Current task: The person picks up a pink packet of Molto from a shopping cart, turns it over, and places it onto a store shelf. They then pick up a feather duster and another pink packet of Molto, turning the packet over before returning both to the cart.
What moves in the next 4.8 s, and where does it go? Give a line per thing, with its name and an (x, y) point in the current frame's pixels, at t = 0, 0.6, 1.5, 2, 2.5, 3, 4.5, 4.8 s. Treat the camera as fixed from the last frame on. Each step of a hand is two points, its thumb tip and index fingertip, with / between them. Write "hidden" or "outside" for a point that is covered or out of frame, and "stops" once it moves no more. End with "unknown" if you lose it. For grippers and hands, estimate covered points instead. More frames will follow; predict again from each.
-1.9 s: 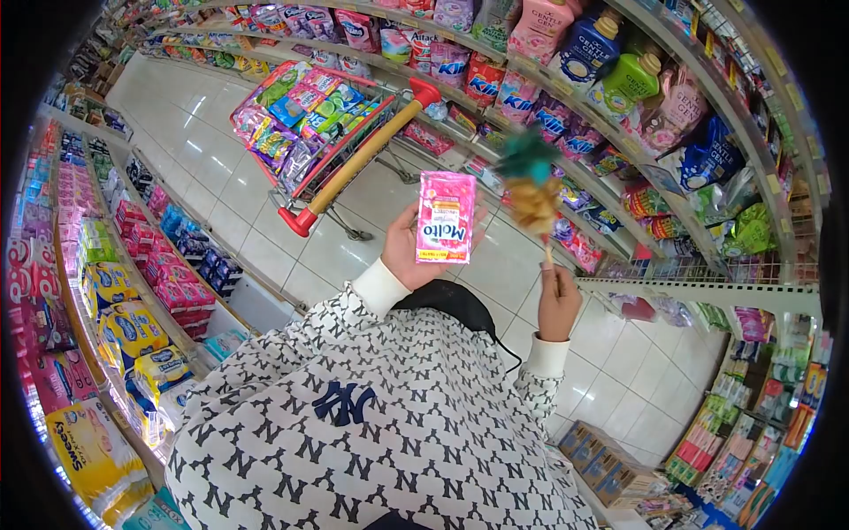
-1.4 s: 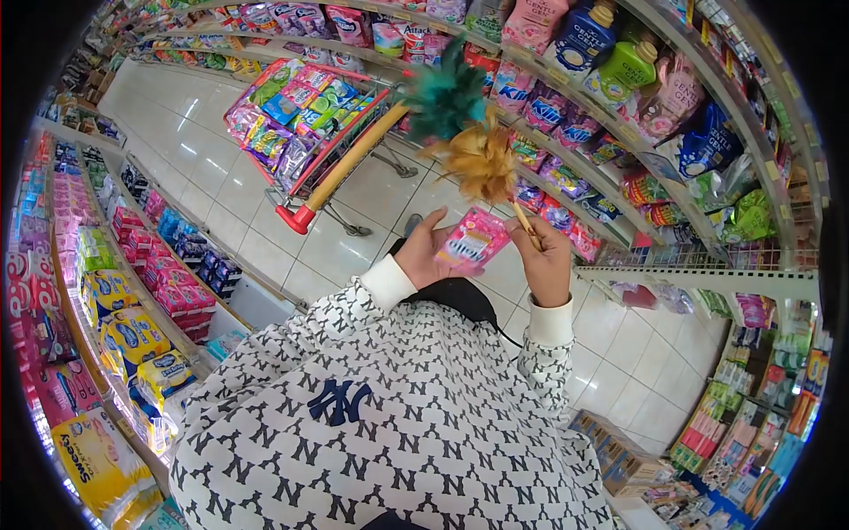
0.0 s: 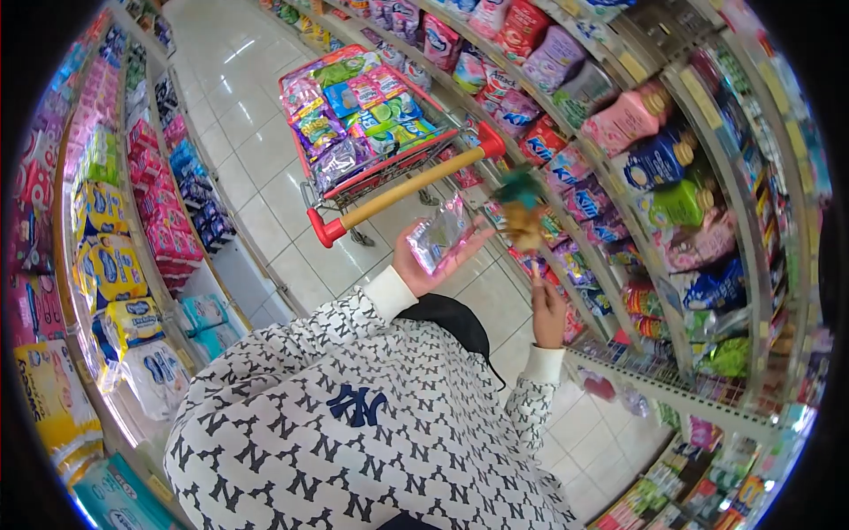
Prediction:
green and brown feather duster: (523, 216) (437, 162) stops
pink Molto packet: (442, 235) (425, 148) (682, 180) (722, 120) (744, 102) (753, 121) (764, 133) (761, 129)
left hand: (435, 216)/(465, 204) (415, 141)/(418, 112) (692, 157)/(675, 139) (703, 102)/(700, 95) (736, 72)/(734, 63) (735, 101)/(735, 94) (754, 139)/(750, 118) (750, 137)/(751, 116)
right hand: (539, 284)/(535, 280) (516, 138)/(519, 130) (672, 211)/(668, 204) (725, 178)/(716, 169) (678, 227)/(662, 218) stops

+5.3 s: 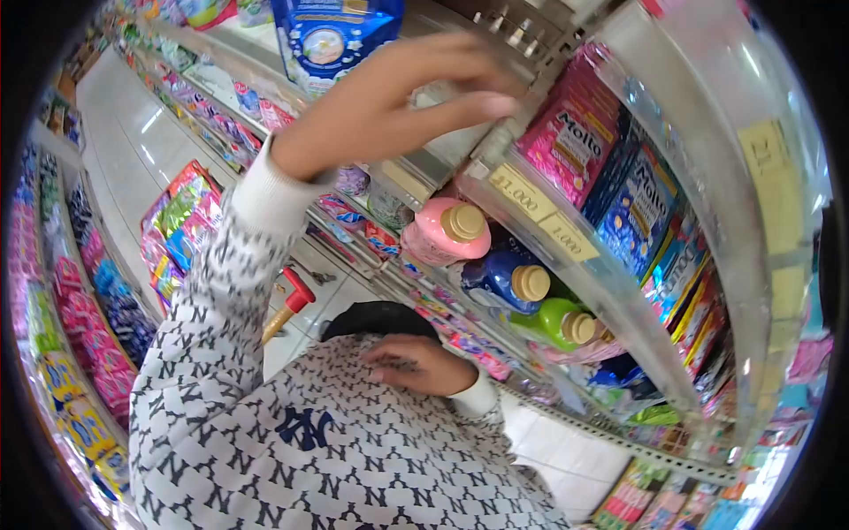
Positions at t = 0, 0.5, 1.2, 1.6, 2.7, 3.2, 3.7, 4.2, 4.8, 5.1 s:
green and brown feather duster: (254, 257) (254, 257) (213, 257) (387, 322) (183, 332) (208, 246) (216, 299) (236, 237) (211, 250) (187, 314)
pink Molto packet: (203, 221) (203, 221) (203, 221) (200, 216) (149, 318) (188, 328) (176, 323) (165, 318) (179, 321) (176, 310)
left hand: (514, 119)/(506, 97) (239, 330)/(235, 318) (195, 233)/(194, 231) (199, 218)/(201, 223) (129, 337)/(148, 303) (163, 314)/(185, 298) (162, 318)/(172, 298) (153, 314)/(165, 291) (164, 314)/(180, 300) (155, 316)/(170, 296)
right hand: (376, 380)/(371, 362) (274, 344)/(270, 317) (225, 297)/(222, 281) (356, 376)/(360, 367) (193, 369)/(198, 360) (206, 340)/(210, 335) (225, 346)/(232, 338) (232, 320)/(241, 313) (215, 324)/(220, 312) (198, 356)/(199, 343)

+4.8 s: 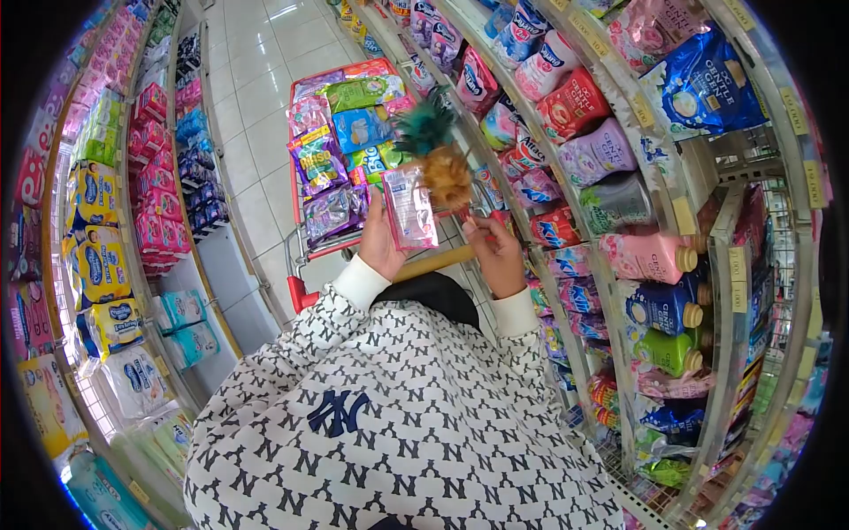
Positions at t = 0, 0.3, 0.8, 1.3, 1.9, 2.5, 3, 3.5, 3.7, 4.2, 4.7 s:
green and brown feather duster: (439, 159) (376, 209) (432, 170) (425, 175) stops
pink Molto packet: (410, 208) (402, 194) (381, 213) (465, 276) (538, 266) (734, 189) (737, 240) (735, 242) (734, 243) (739, 250) (737, 250)
left hand: (382, 191)/(417, 186) (356, 189)/(386, 177) (366, 200)/(391, 186) (461, 235)/(477, 254) (506, 262)/(510, 258) (752, 189)/(746, 188) (753, 235)/(754, 228) (734, 245)/(752, 237) (735, 247)/(751, 236) (753, 273)/(751, 267) (748, 282)/(749, 276)
right hand: (469, 229)/(468, 221) (450, 254)/(446, 241) (475, 224)/(484, 206) (503, 287)/(502, 272) (551, 318)/(552, 311) (542, 344)/(539, 341) (567, 349)/(564, 346) (569, 353)/(568, 351) stops

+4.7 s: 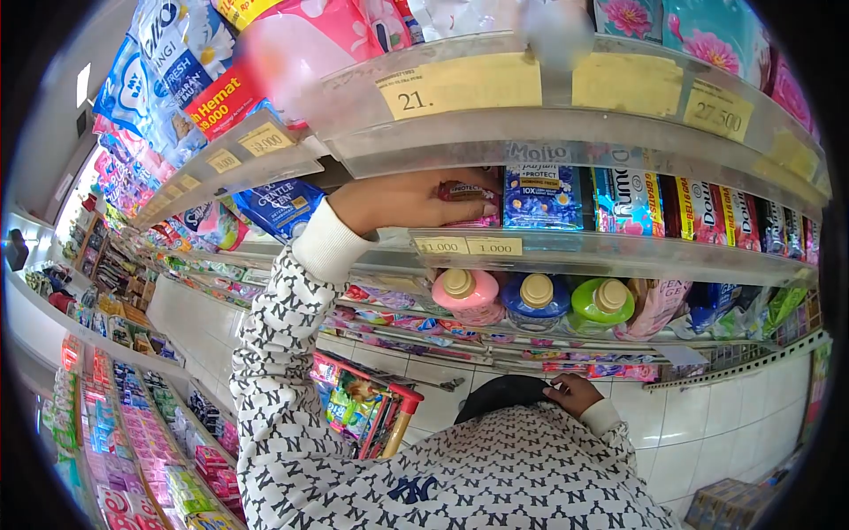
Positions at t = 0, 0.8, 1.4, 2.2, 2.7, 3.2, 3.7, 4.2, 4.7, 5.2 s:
green and brown feather duster: (359, 390) (359, 390) (359, 390) (359, 390) (359, 390) (359, 390) (354, 386) (304, 379) (314, 444) (314, 408)
pink Molto packet: (470, 193) (462, 192) (466, 188) (480, 150) hidden hidden hidden hidden hidden hidden
pink Molto packet: (324, 366) (324, 366) (324, 366) (324, 366) (324, 366) (323, 368) (299, 446) (290, 461) (292, 455) (295, 448)
left hand: (483, 212)/(492, 193) (471, 210)/(480, 164) (458, 221)/(475, 171) (402, 411)/(405, 400) (324, 384)/(326, 384) (326, 373)/(325, 378) (296, 455)/(300, 435) (275, 477)/(282, 444) (278, 465)/(293, 435) (276, 467)/(289, 431)
right hand: (545, 393)/(554, 385) (545, 395)/(554, 385) (546, 398)/(555, 388) (594, 411)/(591, 411) (569, 418)/(567, 419) (464, 392)/(464, 383) (371, 395)/(379, 386) (336, 403)/(344, 402) (336, 448)/(342, 442) (344, 425)/(350, 420)

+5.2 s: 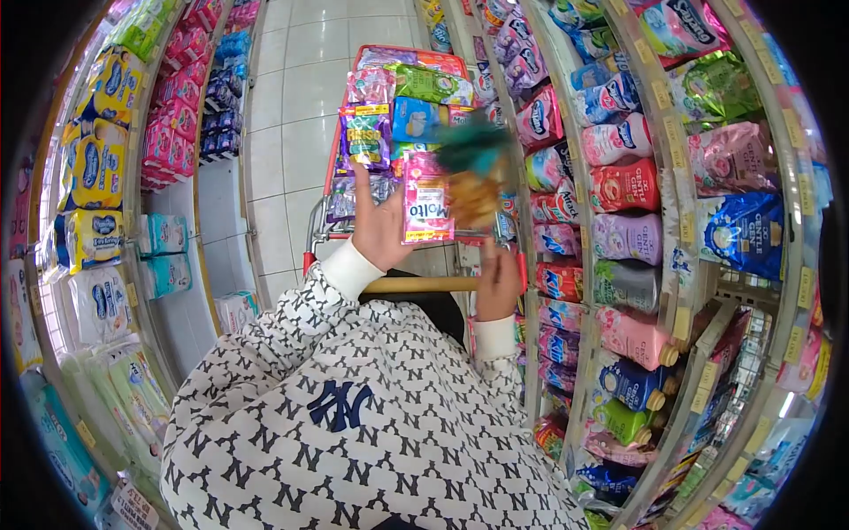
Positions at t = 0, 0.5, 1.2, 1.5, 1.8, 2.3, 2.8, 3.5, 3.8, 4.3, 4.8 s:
green and brown feather duster: (472, 180) (473, 153) (458, 193) (484, 174) (480, 169) (480, 166) (446, 191) (484, 178) (503, 204) stops
pink Molto packet: (427, 197) (435, 205) (399, 199) (396, 202) (401, 203) (403, 206) (414, 208) (419, 208) (470, 216) (611, 286) (644, 366)
left hand: (351, 165)/(436, 166) (384, 167)/(438, 169) (389, 176)/(426, 159) (386, 180)/(424, 164) (389, 177)/(432, 165) (397, 184)/(419, 182) (359, 166)/(420, 161) (371, 172)/(427, 174) (423, 173)/(481, 182) (589, 245)/(636, 267) (634, 323)/(623, 323)
right hand: (490, 251)/(490, 249) (461, 237)/(462, 232) (487, 260)/(486, 258) (494, 249)/(493, 248) (500, 241)/(498, 238) (475, 242)/(473, 242) (472, 263)/(466, 259) (499, 238)/(502, 229) (482, 271)/(472, 268) (590, 336)/(588, 334) (677, 401)/(676, 398)

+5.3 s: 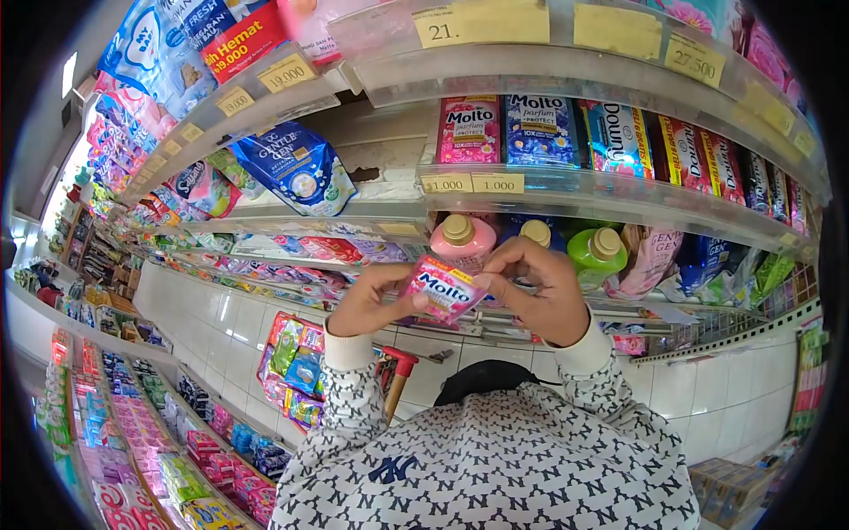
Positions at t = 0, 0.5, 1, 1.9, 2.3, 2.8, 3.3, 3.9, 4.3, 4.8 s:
green and brown feather duster: (338, 364) (338, 364) (338, 364) (338, 364) (338, 364) (338, 364) (338, 364) (366, 352) (364, 352) (412, 322)
pink Molto packet: (444, 290) (371, 151) (418, 122) (455, 132) (461, 135) (461, 125) (461, 125) hidden hidden hidden
pink Molto packet: (312, 340) (312, 340) (312, 340) (312, 340) (312, 340) (312, 340) (312, 340) (312, 340) (312, 340) (296, 362)
left hand: (425, 299)/(436, 281) (354, 150)/(361, 147) (401, 101)/(394, 84) (431, 156)/(435, 114) (431, 157)/(437, 131) (392, 152)/(404, 140) (399, 354)/(413, 321) (334, 340)/(336, 337) (341, 321)/(336, 328) (335, 344)/(332, 343)
right hand: (484, 284)/(490, 273) (485, 326)/(486, 315) (476, 379)/(476, 366) (482, 396)/(486, 381) (486, 397)/(490, 381) (489, 392)/(494, 384) (415, 384)/(408, 331) (387, 351)/(389, 341) (406, 351)/(404, 345) (451, 349)/(449, 342)

